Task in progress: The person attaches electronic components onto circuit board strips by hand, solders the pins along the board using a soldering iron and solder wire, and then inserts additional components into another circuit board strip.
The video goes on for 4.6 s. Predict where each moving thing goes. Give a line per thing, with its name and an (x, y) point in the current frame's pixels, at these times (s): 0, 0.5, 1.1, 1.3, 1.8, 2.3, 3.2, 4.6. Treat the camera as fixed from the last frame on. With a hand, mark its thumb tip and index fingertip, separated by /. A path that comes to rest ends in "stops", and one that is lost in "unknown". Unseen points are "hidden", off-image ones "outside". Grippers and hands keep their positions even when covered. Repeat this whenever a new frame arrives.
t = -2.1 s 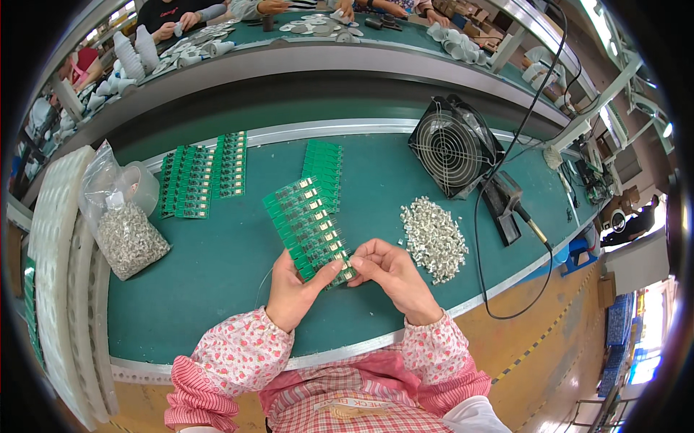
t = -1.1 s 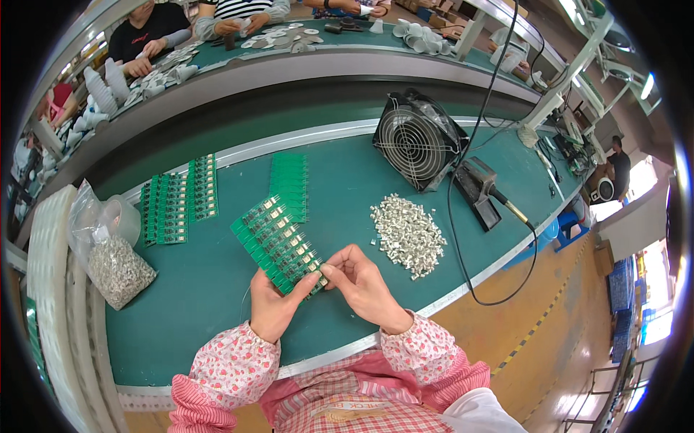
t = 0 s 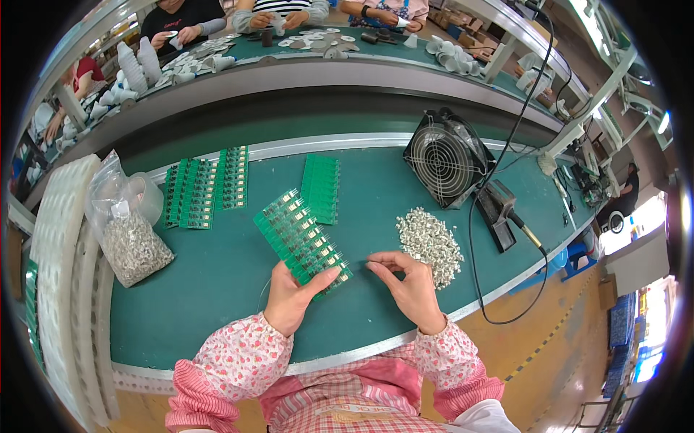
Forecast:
green circuit board strip: (303, 240) (302, 240) (299, 240) (300, 238) (350, 291) (355, 309) (361, 316) (370, 323)
thin solder wire: (265, 287) (266, 286) (266, 286) (266, 285) (232, 283) (246, 300) (250, 316) (340, 350)
small silver connector: (368, 263) (351, 273) (346, 270) hidden hidden hidden hidden hidden
left hand: (335, 274)/(328, 256) (336, 271)/(328, 258) (336, 271)/(329, 259) (336, 269)/(330, 257) (299, 299)/(298, 275) (307, 311)/(309, 303) (308, 327)/(316, 317) (388, 348)/(381, 353)
right hand: (375, 268)/(378, 265) (357, 275)/(356, 277) (352, 270)/(356, 266) (342, 281)/(340, 278) (397, 300)/(399, 291) (401, 312)/(401, 303) (413, 315)/(410, 307) (538, 219)/(522, 212)

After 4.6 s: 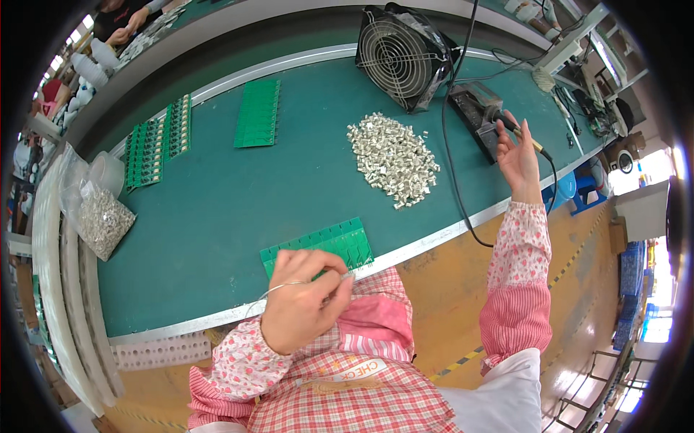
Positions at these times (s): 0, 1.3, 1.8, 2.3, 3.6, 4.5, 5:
soldering iron: (520, 132) (444, 259) (448, 265) (438, 266) (430, 274) (427, 276) (419, 276)
thin solder wire: (284, 286) (294, 284) (293, 283) (288, 284) (280, 286) (283, 293) (277, 298)
left hand: (342, 281)/(335, 288) (352, 285)/(345, 288) (353, 283)/(346, 284) (348, 285)/(343, 287) (345, 286)/(336, 290) (342, 288)/(335, 292) (329, 294)/(321, 298)
right hand: (529, 124)/(509, 117) (435, 259)/(441, 252) (440, 264)/(445, 258) (434, 265)/(435, 258) (426, 271)/(427, 263) (424, 271)/(425, 267) (415, 273)/(418, 267)

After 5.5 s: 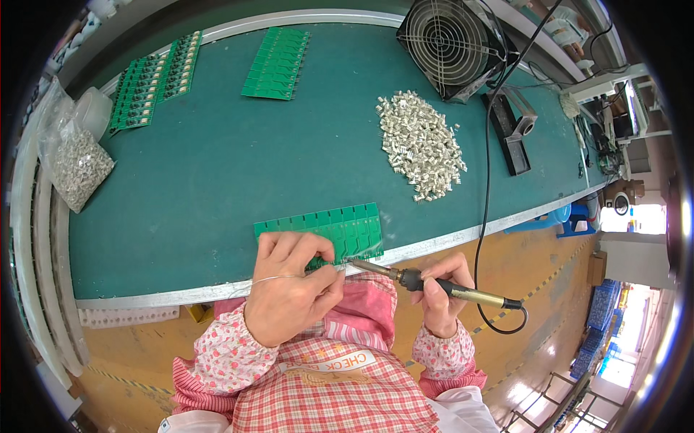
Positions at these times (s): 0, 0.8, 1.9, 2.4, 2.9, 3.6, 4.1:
soldering iron: (430, 285) (421, 286) (429, 284) (412, 285) (422, 287) (402, 289) (402, 292)
thin solder wire: (269, 278) (263, 280) (250, 285) (256, 281) (248, 285) stops
left hand: (331, 278)/(321, 284) (320, 281)/(308, 287) (308, 283)/(296, 284) (309, 283)/(302, 284) (304, 284)/(297, 285) stops
right hand: (426, 280)/(429, 273) (419, 281)/(421, 272) (430, 279)/(429, 271) (407, 282)/(410, 275) (412, 285)/(417, 275) (395, 284)/(401, 278) (394, 286)/(399, 281)

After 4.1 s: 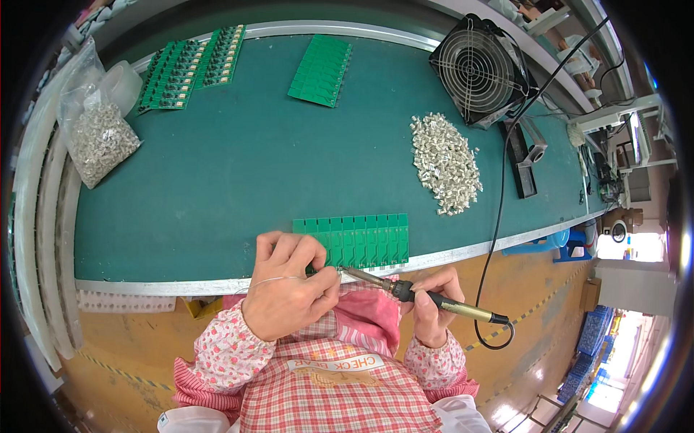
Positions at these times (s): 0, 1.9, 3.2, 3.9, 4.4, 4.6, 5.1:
soldering iron: (422, 297) (412, 304) (397, 305) (395, 303) (387, 304) (385, 307) (410, 304)
thin solder wire: (273, 278) (248, 286) (245, 285) (230, 280) (235, 282) (237, 282) (223, 274)
left hand: (329, 284)/(321, 285) (306, 289)/(294, 298) (301, 289)/(289, 296) (287, 289)/(271, 302) (291, 290)/(276, 300) (291, 288)/(278, 298) (283, 285)/(268, 295)
right hand: (415, 291)/(420, 286) (406, 296)/(413, 290) (395, 299)/(406, 292) (394, 297)/(402, 289) (385, 299)/(394, 293) (381, 302)/(392, 294) (405, 295)/(412, 289)

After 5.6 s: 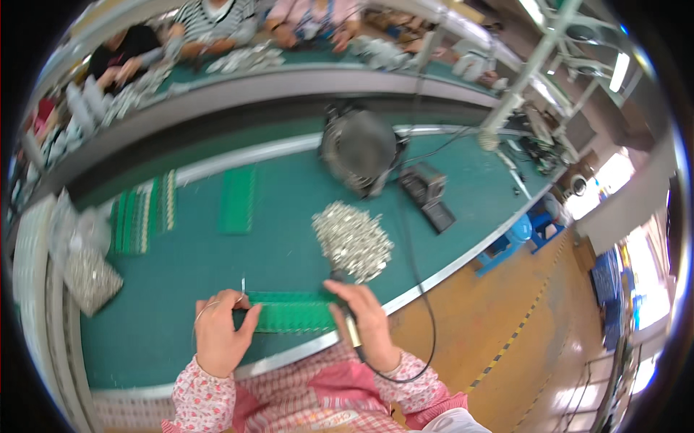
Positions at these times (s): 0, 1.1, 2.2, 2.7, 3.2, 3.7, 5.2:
green circuit board strip: (293, 312) (267, 270) (268, 204) stops
green circuit board strip: (163, 202) (163, 202) (159, 205) (195, 213) (196, 248) (203, 259) (243, 285)
soldering iron: (346, 309) (390, 288) (449, 199) (463, 199) stops
thin solder wire: (208, 306) (240, 326) hidden hidden (180, 201) (186, 212) (202, 275)
small silver connector: hidden hidden hidden hidden hidden (327, 251) (268, 257)
left hand: (253, 310)/(244, 306) (275, 305)/(279, 289) (162, 201)/(141, 195) (204, 218)/(187, 191) (214, 241)/(187, 221) (219, 259)/(197, 236) (260, 276)/(258, 264)
right hand: (337, 306)/(332, 284) (372, 295)/(382, 271) (450, 194)/(438, 194) (403, 243)/(403, 239) (333, 255)/(336, 246) (335, 256)/(336, 250) (276, 250)/(272, 254)

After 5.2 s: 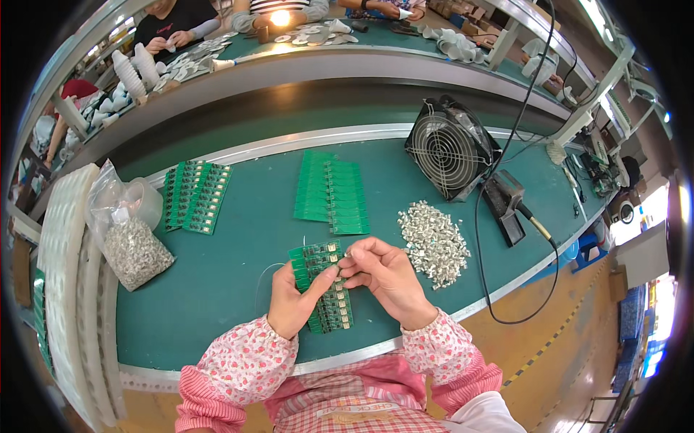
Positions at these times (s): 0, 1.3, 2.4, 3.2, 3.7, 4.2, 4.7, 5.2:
small silver connector: hidden hidden (371, 252) (344, 253) (343, 261) hidden hidden hidden
small silver connector: hidden hidden hidden hidden hidden (386, 256) (370, 255) (364, 254)
left hand: (334, 274)/(332, 260) (342, 281)/(334, 269) (341, 275)/(334, 265) (342, 280)/(336, 262) (346, 287)/(342, 267) (341, 281)/(337, 265) (341, 274)/(335, 261) (341, 273)/(335, 257)
right hand: (357, 250)/(350, 253) (346, 251)/(344, 252) (379, 253)/(375, 249) (348, 254)/(347, 256) (348, 261)/(351, 259) (393, 264)/(396, 254) (377, 254)/(373, 254) (373, 256)/(366, 251)

